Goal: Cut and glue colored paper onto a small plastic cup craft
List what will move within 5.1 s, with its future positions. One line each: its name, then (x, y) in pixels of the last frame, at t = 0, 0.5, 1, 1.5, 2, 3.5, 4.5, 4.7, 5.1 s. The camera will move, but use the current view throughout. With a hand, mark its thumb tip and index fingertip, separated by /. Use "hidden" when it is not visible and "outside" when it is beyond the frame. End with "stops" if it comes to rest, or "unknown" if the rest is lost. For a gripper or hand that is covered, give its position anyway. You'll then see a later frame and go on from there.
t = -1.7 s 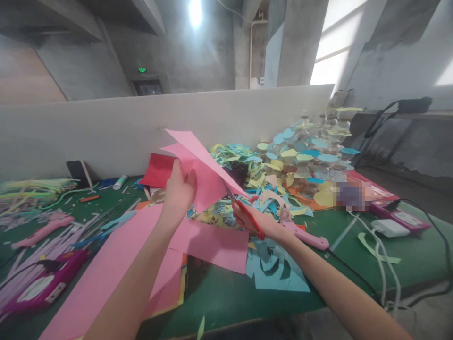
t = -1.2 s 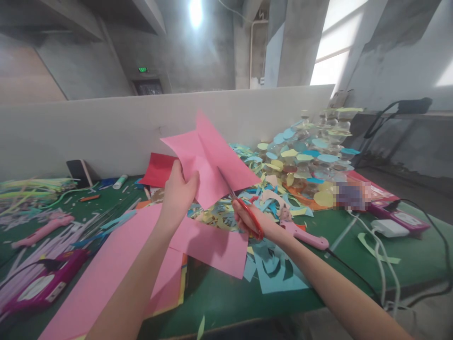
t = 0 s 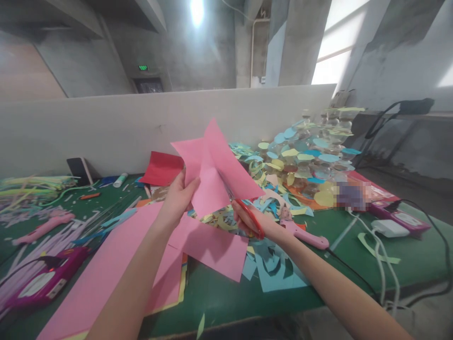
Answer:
red and yellow scissors: (239, 206) (239, 206) (240, 204) (240, 202) (241, 202) (244, 202) (244, 206) (239, 206) (224, 234)
pink paper sheet: (212, 170) (216, 174) (219, 177) (221, 179) (221, 184) (218, 194) (209, 200) (194, 187) (189, 179)
pink paper rectangle: hidden hidden hidden hidden hidden hidden (240, 173) (236, 177) (237, 213)
left hand: (202, 180)/(198, 176) (206, 184)/(198, 191) (208, 186)/(203, 193) (211, 189)/(208, 193) (213, 192)/(209, 196) (218, 200)/(197, 204) (208, 202)/(202, 208) (196, 191)/(197, 197) (190, 181)/(191, 181)
right hand: (232, 201)/(239, 221) (231, 202)/(240, 219) (232, 200)/(244, 222) (232, 201)/(244, 220) (232, 201)/(240, 216) (233, 197)/(240, 214) (233, 197)/(246, 219) (228, 204)/(243, 220) (229, 237)/(227, 231)

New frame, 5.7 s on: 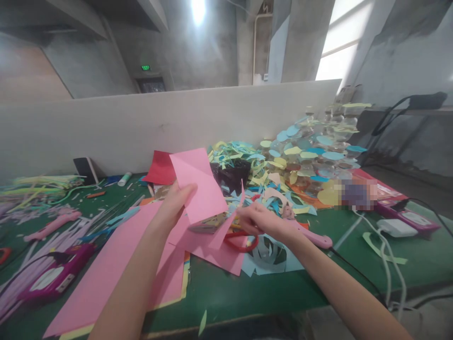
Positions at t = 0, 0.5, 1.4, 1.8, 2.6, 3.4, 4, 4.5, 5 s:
red and yellow scissors: (232, 233) (232, 233) (232, 233) (232, 233) (232, 233) (223, 232) (223, 223) (220, 212) (227, 208)
pink paper sheet: (199, 185) (221, 200) (223, 204) (225, 184) (189, 170) (192, 170) (193, 165) (167, 152) (174, 158)
pink paper rectangle: (231, 219) (235, 237) (235, 237) (235, 237) (222, 212) (225, 201) stops
left hand: (201, 185)/(198, 179) (218, 190)/(218, 195) (211, 193)/(212, 177) (205, 189)/(203, 196) (182, 181)/(183, 189) (189, 183)/(184, 189) (191, 181)/(186, 186) (171, 177)/(170, 183) (176, 178)/(176, 185)
right hand: (236, 208)/(260, 231) (248, 180)/(243, 196) (241, 197)/(234, 199) (247, 192)/(246, 189) (253, 193)/(246, 187) (233, 236)/(241, 232) (231, 229)/(237, 224) (227, 218)/(230, 217) unknown

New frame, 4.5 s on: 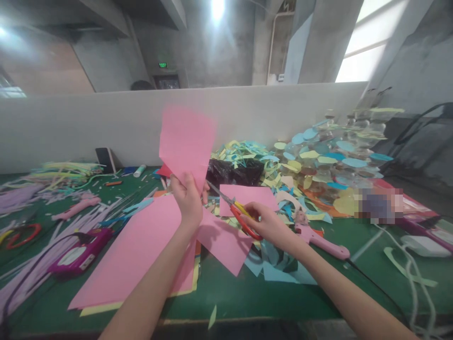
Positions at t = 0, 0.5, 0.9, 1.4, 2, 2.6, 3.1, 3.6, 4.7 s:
red and yellow scissors: (236, 210) (245, 206) (252, 203) (250, 205) (251, 206) (251, 205) (253, 203) (253, 202) (257, 205)
pink paper sheet: (187, 146) (192, 153) (205, 156) (220, 158) (228, 159) (235, 164) (241, 169) (243, 175) (234, 195)
left hand: (190, 171)/(188, 177) (193, 173)/(192, 179) (202, 175)/(200, 182) (213, 177)/(212, 184) (216, 178)/(215, 181) (222, 181)/(219, 187) (228, 182)/(227, 185) (232, 185)/(230, 188) (234, 186)/(230, 194)

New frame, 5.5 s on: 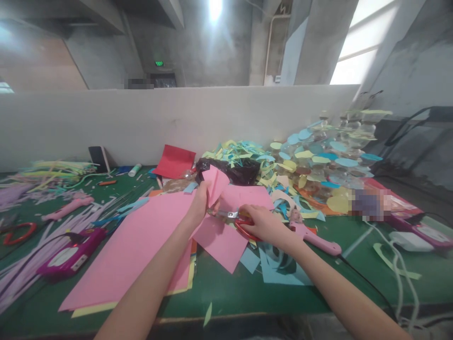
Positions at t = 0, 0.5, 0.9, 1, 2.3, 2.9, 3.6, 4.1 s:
red and yellow scissors: (239, 218) (247, 224) stops
pink paper sheet: (215, 184) (229, 188) (241, 197) (241, 200) (262, 186) stops
left hand: (212, 182)/(222, 197) (223, 189)/(227, 202) (238, 199)/(235, 202) (239, 200)/(240, 201) (244, 205)/(248, 208) (246, 207)/(251, 204) (240, 202)/(247, 194) (237, 194)/(243, 188)
right hand: (242, 223)/(241, 218) (243, 202)/(239, 203) (253, 187)/(247, 197) (252, 189)/(248, 198) (273, 179)/(271, 184) (272, 179)/(269, 184) (275, 178)/(271, 182) (275, 178)/(270, 181)

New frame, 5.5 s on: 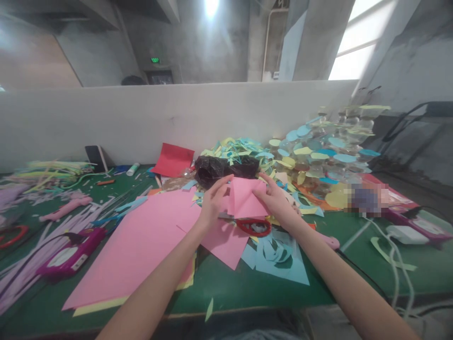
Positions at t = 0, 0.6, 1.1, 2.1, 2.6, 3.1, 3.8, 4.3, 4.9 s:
pink paper sheet: (246, 197) (248, 197) (251, 195) (248, 192) (246, 192) (163, 182) (176, 191) stops
pink paper rectangle: (223, 192) (223, 192) (223, 192) (223, 192) (223, 192) (223, 192) (223, 192) (223, 192) (241, 195)
left hand: (226, 185)/(233, 177) (223, 183)/(231, 174) (211, 180)/(212, 169) (237, 192)/(239, 200) (237, 192)/(237, 202) (151, 186)/(145, 198) (169, 185)/(160, 176) (204, 206)/(200, 196) (199, 197)/(198, 192)
right hand: (253, 189)/(258, 174) (253, 188)/(256, 175) (257, 186)/(260, 176) (255, 185)/(253, 189) (255, 184)/(254, 190) (258, 182)/(254, 188) (251, 199)/(250, 193) (243, 203)/(237, 200) (243, 205)/(240, 201)

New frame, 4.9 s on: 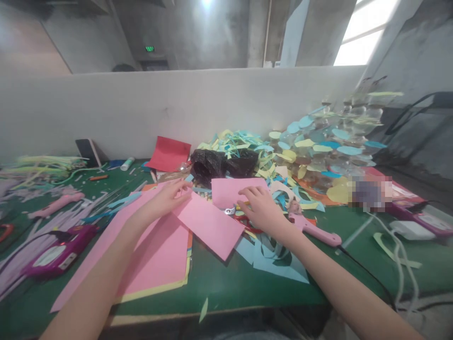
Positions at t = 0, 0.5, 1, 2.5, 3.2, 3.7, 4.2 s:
pink paper rectangle: (236, 192) (239, 189) (229, 174) (236, 188) (244, 174) (209, 164) (201, 161)
left hand: (193, 193)/(194, 188) (218, 180)/(217, 175) (201, 166)/(198, 165) (232, 185)/(232, 182) (229, 184)/(230, 186) (206, 175)/(202, 178) (195, 168)/(190, 175)
right hand: (240, 200)/(237, 197) (264, 182)/(257, 181) (261, 184)/(263, 166) (243, 191)/(240, 193) (233, 202)/(236, 209) (244, 203)/(247, 211) (248, 218)/(247, 215)

